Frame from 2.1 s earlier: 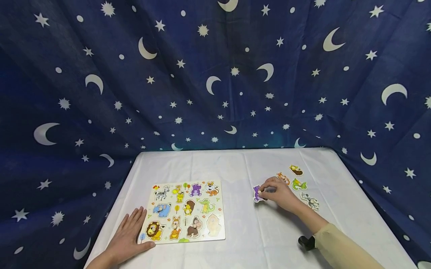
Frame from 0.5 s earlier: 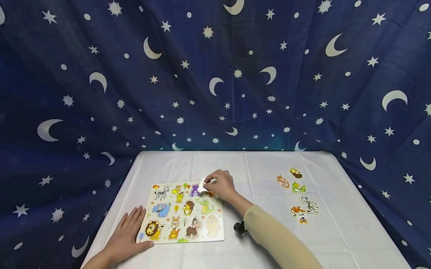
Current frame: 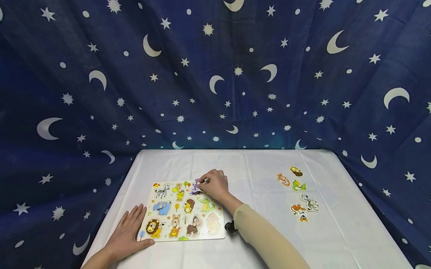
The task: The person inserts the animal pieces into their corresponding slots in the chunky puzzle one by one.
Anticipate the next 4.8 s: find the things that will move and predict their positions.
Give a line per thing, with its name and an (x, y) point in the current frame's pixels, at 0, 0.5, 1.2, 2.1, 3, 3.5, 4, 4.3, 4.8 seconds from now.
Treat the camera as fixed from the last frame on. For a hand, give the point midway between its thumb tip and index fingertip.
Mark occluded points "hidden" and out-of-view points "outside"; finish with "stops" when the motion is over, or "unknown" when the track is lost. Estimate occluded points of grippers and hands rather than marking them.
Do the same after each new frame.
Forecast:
right hand: (199, 185) (197, 187) (196, 189) (196, 188) (197, 188) (199, 183) (209, 176) (224, 171) (253, 167)

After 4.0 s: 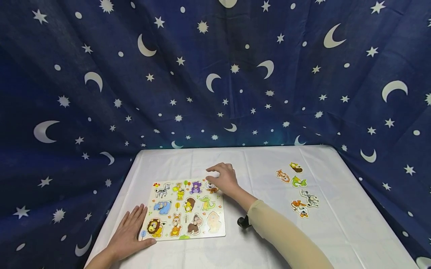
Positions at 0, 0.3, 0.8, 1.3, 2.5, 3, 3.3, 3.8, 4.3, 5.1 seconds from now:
green crocodile puzzle piece: (298, 182) (298, 182) (298, 182) (298, 182) (298, 182) (296, 183) (297, 183) (297, 183) (296, 182) (283, 180)
right hand: (208, 175) (223, 170) (252, 164) (276, 165) (303, 176) (304, 183) (305, 185) (305, 186) (305, 185) (289, 180)

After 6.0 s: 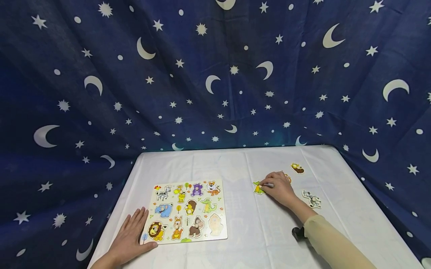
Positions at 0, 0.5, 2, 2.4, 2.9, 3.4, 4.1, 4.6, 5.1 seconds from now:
green crocodile puzzle piece: (259, 188) (258, 188) (254, 188) (242, 189) (229, 195) (218, 200) (209, 204) stops
right hand: (262, 188) (264, 188) (258, 188) (247, 190) (232, 194) (221, 201) (212, 206) stops

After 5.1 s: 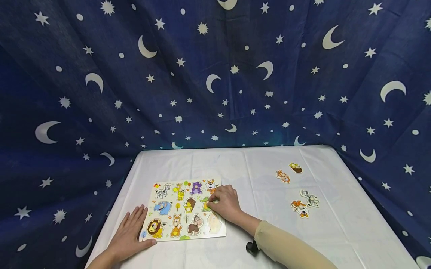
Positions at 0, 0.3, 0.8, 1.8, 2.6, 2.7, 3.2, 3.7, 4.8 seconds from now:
right hand: (209, 205) (209, 205) (209, 205) (209, 205) (210, 204) (212, 202) (228, 191) (253, 180) (286, 176)

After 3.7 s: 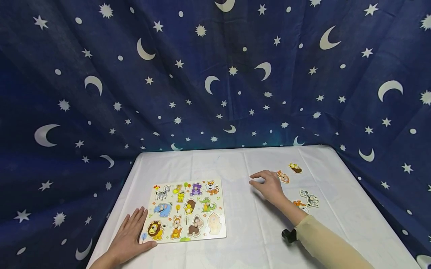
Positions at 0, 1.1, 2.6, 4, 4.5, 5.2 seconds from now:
light orange animal puzzle piece: (284, 177) (281, 175) (273, 175) (263, 183) stops
right hand: (253, 181) (285, 176) (279, 176) (268, 184) stops

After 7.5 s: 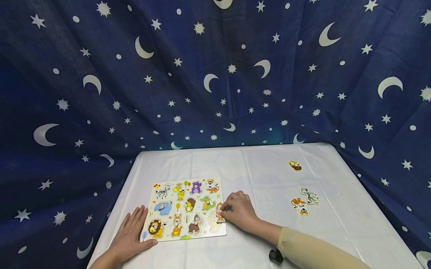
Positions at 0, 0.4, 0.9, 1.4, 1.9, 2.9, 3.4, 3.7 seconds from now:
light orange animal puzzle piece: (220, 213) (216, 218) (213, 221) stops
right hand: (222, 215) (218, 220) (215, 223) (215, 224) (215, 224) (215, 226) (216, 224) (222, 213)

